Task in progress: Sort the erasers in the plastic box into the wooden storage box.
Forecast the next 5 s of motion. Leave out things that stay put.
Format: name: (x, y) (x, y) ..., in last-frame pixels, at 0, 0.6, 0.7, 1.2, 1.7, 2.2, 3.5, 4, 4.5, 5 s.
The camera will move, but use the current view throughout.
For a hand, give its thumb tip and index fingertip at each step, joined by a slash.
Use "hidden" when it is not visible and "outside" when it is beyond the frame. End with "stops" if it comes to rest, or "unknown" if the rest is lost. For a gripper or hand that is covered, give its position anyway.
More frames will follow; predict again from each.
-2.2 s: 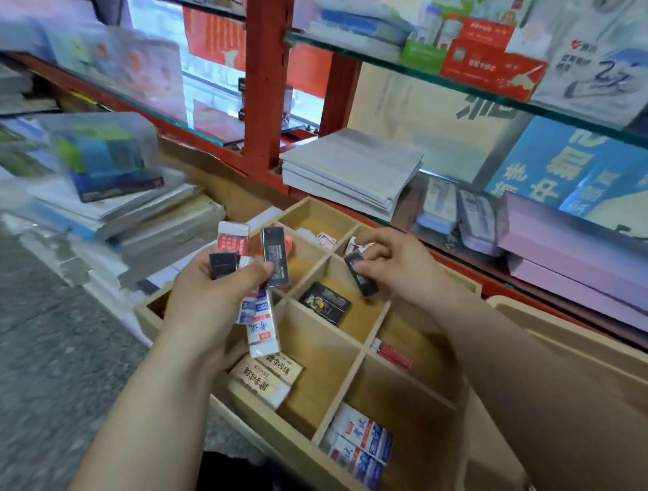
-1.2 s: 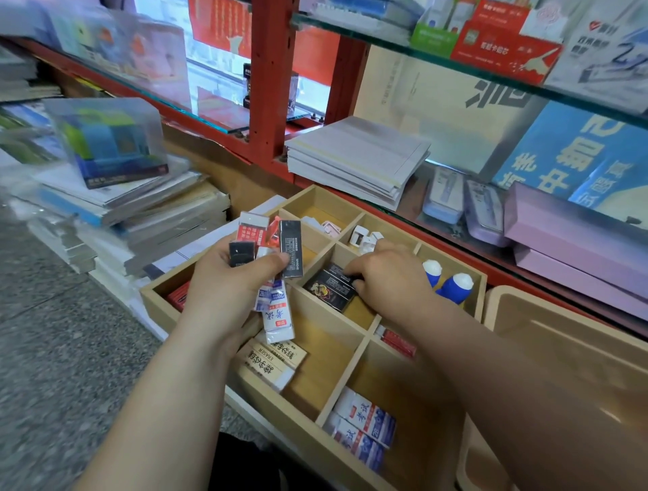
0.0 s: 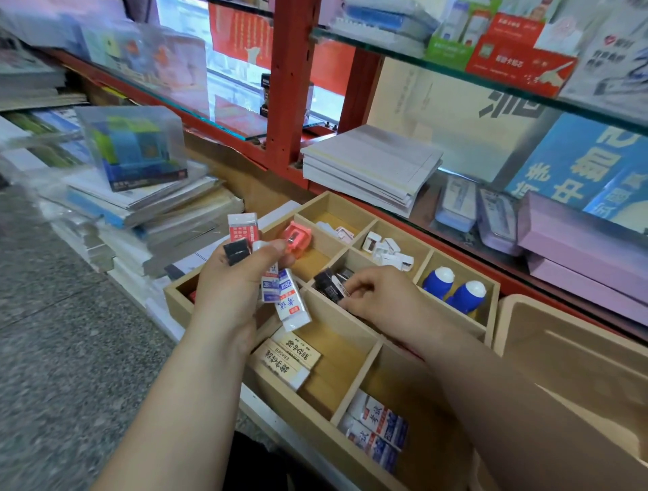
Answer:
black eraser: (329, 285) (337, 300) stops
blue and white eraser: (290, 301) (295, 301) (298, 301) (319, 289) (406, 374) (394, 394) (387, 392) stops
blue and white eraser: (268, 278) (272, 280) (275, 279) (292, 275) (312, 292) (332, 306) (365, 307) (363, 429) (356, 429) (366, 445)
black eraser: (237, 252) (243, 252) (244, 252) (257, 251) (286, 266) (315, 281) (347, 303) (320, 299) (340, 306) (354, 303)
red and white eraser: (243, 229) (249, 228) (250, 228) (263, 226) (295, 240) (325, 257) (347, 264) (323, 258) (347, 265) (350, 264)
left hand: (285, 240)/(270, 234) (289, 240)/(280, 233) (290, 240)/(281, 233) (301, 232)/(304, 227) (333, 252)/(327, 240) (357, 267)/(342, 249) (366, 269)/(375, 270) (342, 263)/(351, 256) (363, 268)/(370, 271) (351, 256)/(380, 269)
right hand: (333, 301)/(330, 298) (340, 290)/(321, 295) (345, 270)/(324, 269) (305, 293)/(311, 281) (399, 374)/(403, 364) (396, 387)/(391, 368) (352, 335)/(359, 298) (377, 436)/(370, 418) (372, 446)/(354, 445) (344, 316)/(360, 300)

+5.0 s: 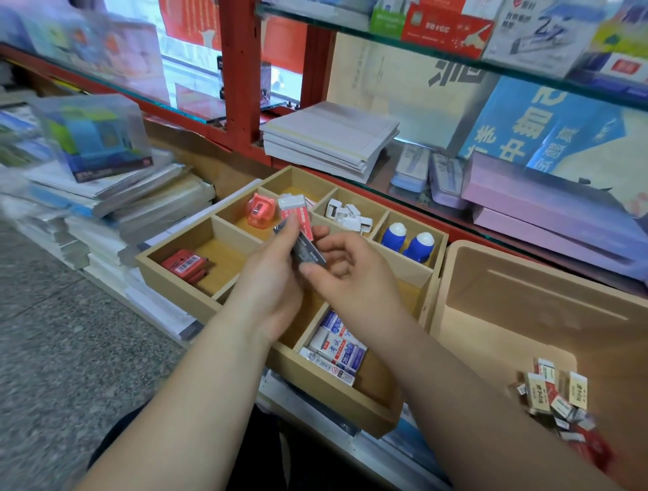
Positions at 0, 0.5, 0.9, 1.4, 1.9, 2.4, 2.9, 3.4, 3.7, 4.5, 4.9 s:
black eraser: (302, 246) (337, 219) (304, 249) (307, 254) stops
red and white eraser: (296, 214) (227, 205) (244, 201) (281, 212) (333, 208) (371, 280) (371, 286) stops
left hand: (298, 208)/(324, 218) (226, 200)/(248, 202) (247, 201)/(262, 202) (280, 213)/(276, 212) (285, 223)/(290, 216) (349, 277)/(358, 239) (395, 282)/(401, 241) (617, 416)/(621, 386) (527, 411)/(559, 366) (527, 424)/(542, 397) (541, 417)/(547, 394)
right hand: (296, 260)/(308, 244) (344, 224)/(340, 220) (306, 248)/(296, 244) (289, 210)/(287, 203) (332, 204)/(322, 193) (368, 276)/(360, 268) (464, 277)/(442, 267) outside outside outside outside

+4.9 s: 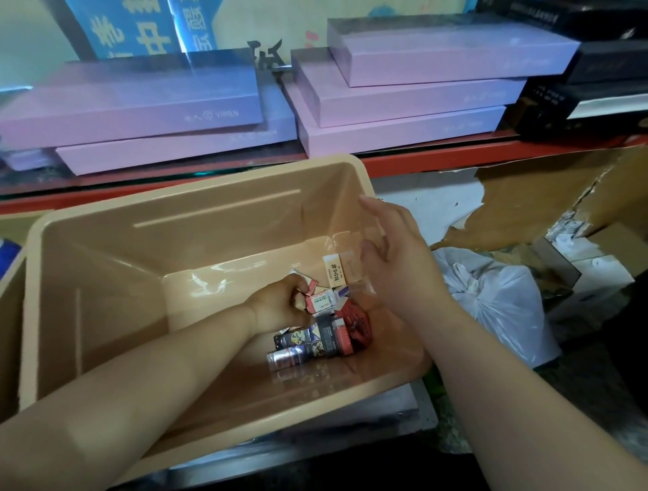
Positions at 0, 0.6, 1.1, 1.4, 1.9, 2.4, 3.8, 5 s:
red and white eraser: (322, 302) (324, 302) (305, 280) (276, 244) outside outside outside outside
red and white eraser: hidden hidden (287, 312) (253, 300) outside outside outside outside
beige eraser: hidden hidden (279, 276) (215, 249) hidden hidden hidden outside
left hand: (313, 320)/(308, 294) (314, 315)/(312, 298) (303, 290)/(297, 276) (272, 266)/(258, 250) outside outside outside unknown
right hand: (365, 240)/(356, 192) (367, 239)/(356, 191) (360, 236)/(353, 189) (296, 223)/(315, 169) outside outside outside outside

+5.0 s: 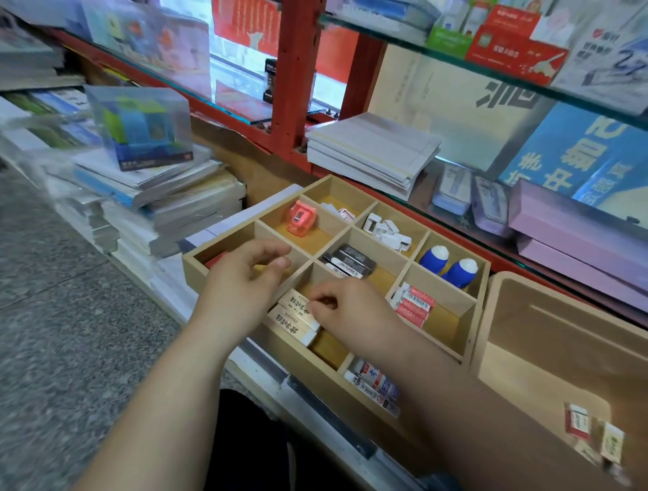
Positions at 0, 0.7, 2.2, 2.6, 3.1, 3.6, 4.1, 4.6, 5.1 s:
beige eraser: hidden hidden outside (575, 490) outside (534, 349) (431, 250) (328, 282) (317, 294)
red and white eraser: hidden hidden hidden hidden outside (537, 390) (385, 275) (268, 242) (275, 247)
blue and white eraser: hidden hidden hidden hidden outside (549, 332) (384, 233) (258, 205) (265, 208)
blue and white eraser: hidden hidden (593, 474) (584, 461) outside (514, 324) (356, 232) (229, 211) (236, 213)
black eraser: outside outside hidden hidden (643, 438) (530, 400) (381, 288) (260, 259) (266, 263)
left hand: (288, 253)/(300, 248) (503, 341)/(501, 357) outside/(595, 479) outside/(587, 459) outside (555, 378)/(552, 336) (409, 261)/(385, 222) (272, 226)/(268, 207) (279, 232)/(274, 211)
right hand: (304, 298)/(295, 295) outside outside outside outside (536, 352)/(541, 359) (441, 242)/(432, 241) (326, 269)/(317, 246) (314, 284)/(303, 261)

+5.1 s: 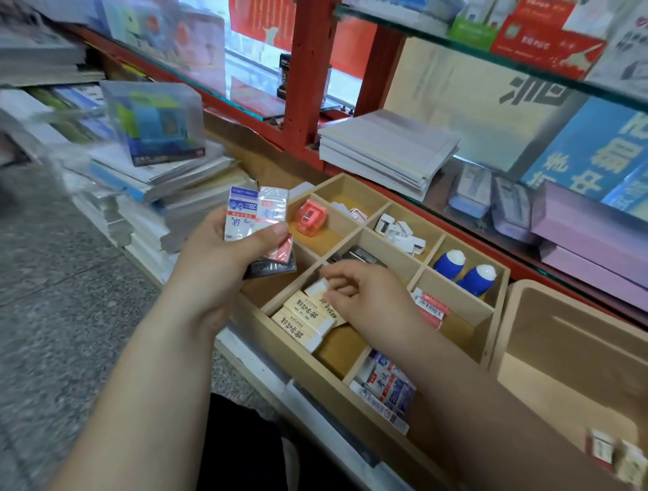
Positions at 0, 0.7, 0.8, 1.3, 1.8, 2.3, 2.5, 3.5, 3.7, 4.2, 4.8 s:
red and white eraser: (280, 248) (277, 253) (282, 254) (287, 255) (285, 256) (288, 256) (288, 257) (310, 267) (334, 259) (413, 260) (451, 283)
blue and white eraser: (271, 208) (268, 213) (273, 213) (280, 216) (279, 217) (282, 220) (281, 220) (317, 229) (322, 226) (368, 243) (391, 265)
blue and white eraser: (241, 213) (240, 215) (244, 216) (251, 218) (249, 219) (253, 220) (253, 221) (290, 224) (290, 223) (338, 240) (362, 252)
black eraser: (270, 265) (271, 269) (276, 269) (279, 271) (277, 271) (282, 272) (280, 273) (299, 287) (310, 280) (355, 305) (428, 411)
left hand: (285, 233)/(281, 211) (287, 235)/(281, 208) (291, 235)/(282, 208) (299, 238)/(285, 210) (297, 240)/(289, 213) (302, 237)/(291, 213) (302, 239)/(292, 212) (294, 212)/(318, 225) (311, 217)/(326, 222) (368, 242)/(367, 228) (389, 257)/(383, 238)
right hand: (321, 288)/(311, 263) (347, 297)/(314, 282) (342, 298)/(312, 283) (328, 295)/(306, 274) (331, 290)/(319, 286) (344, 305)/(317, 280) (345, 308)/(310, 290) (309, 267)/(319, 256) (333, 260)/(345, 251) (422, 267)/(431, 260) (461, 282)/(472, 285)

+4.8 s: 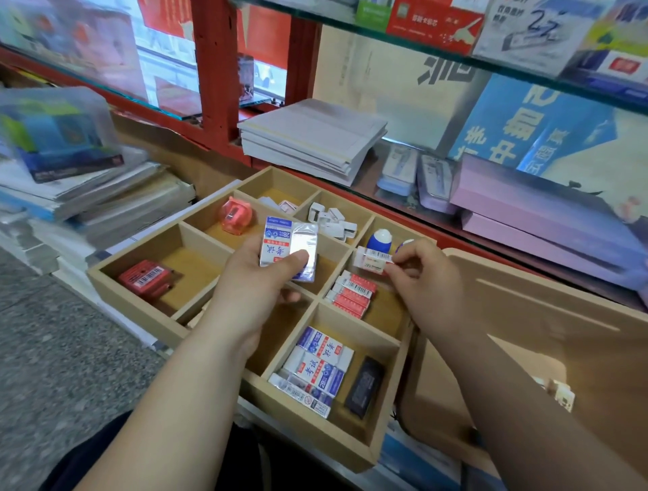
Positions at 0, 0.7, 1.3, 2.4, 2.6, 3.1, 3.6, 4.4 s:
red and white eraser: (373, 261) (361, 274) hidden (361, 281) stops
blue and white eraser: (304, 251) (316, 263) (345, 263) (309, 397) stops
blue and white eraser: (275, 242) (291, 250) (272, 248) (314, 341) (318, 352) (313, 375) (318, 379) (312, 374)
black eraser: (364, 387) (364, 387) (364, 387) (364, 387) (364, 387) (364, 387) (374, 396) (376, 360)
left hand: (302, 244)/(297, 225) (309, 253)/(315, 242) (278, 246)/(291, 238) (338, 357)/(342, 334) (330, 363)/(333, 335) (327, 392)/(349, 349) (324, 365)/(344, 332) (310, 326)/(326, 311)
right hand: (382, 259)/(389, 260) (369, 255)/(357, 246) (340, 260)/(330, 247) (317, 352)/(313, 335) (320, 361)/(323, 362) (360, 360)/(334, 346) (354, 403)/(347, 386) (379, 351)/(362, 356)

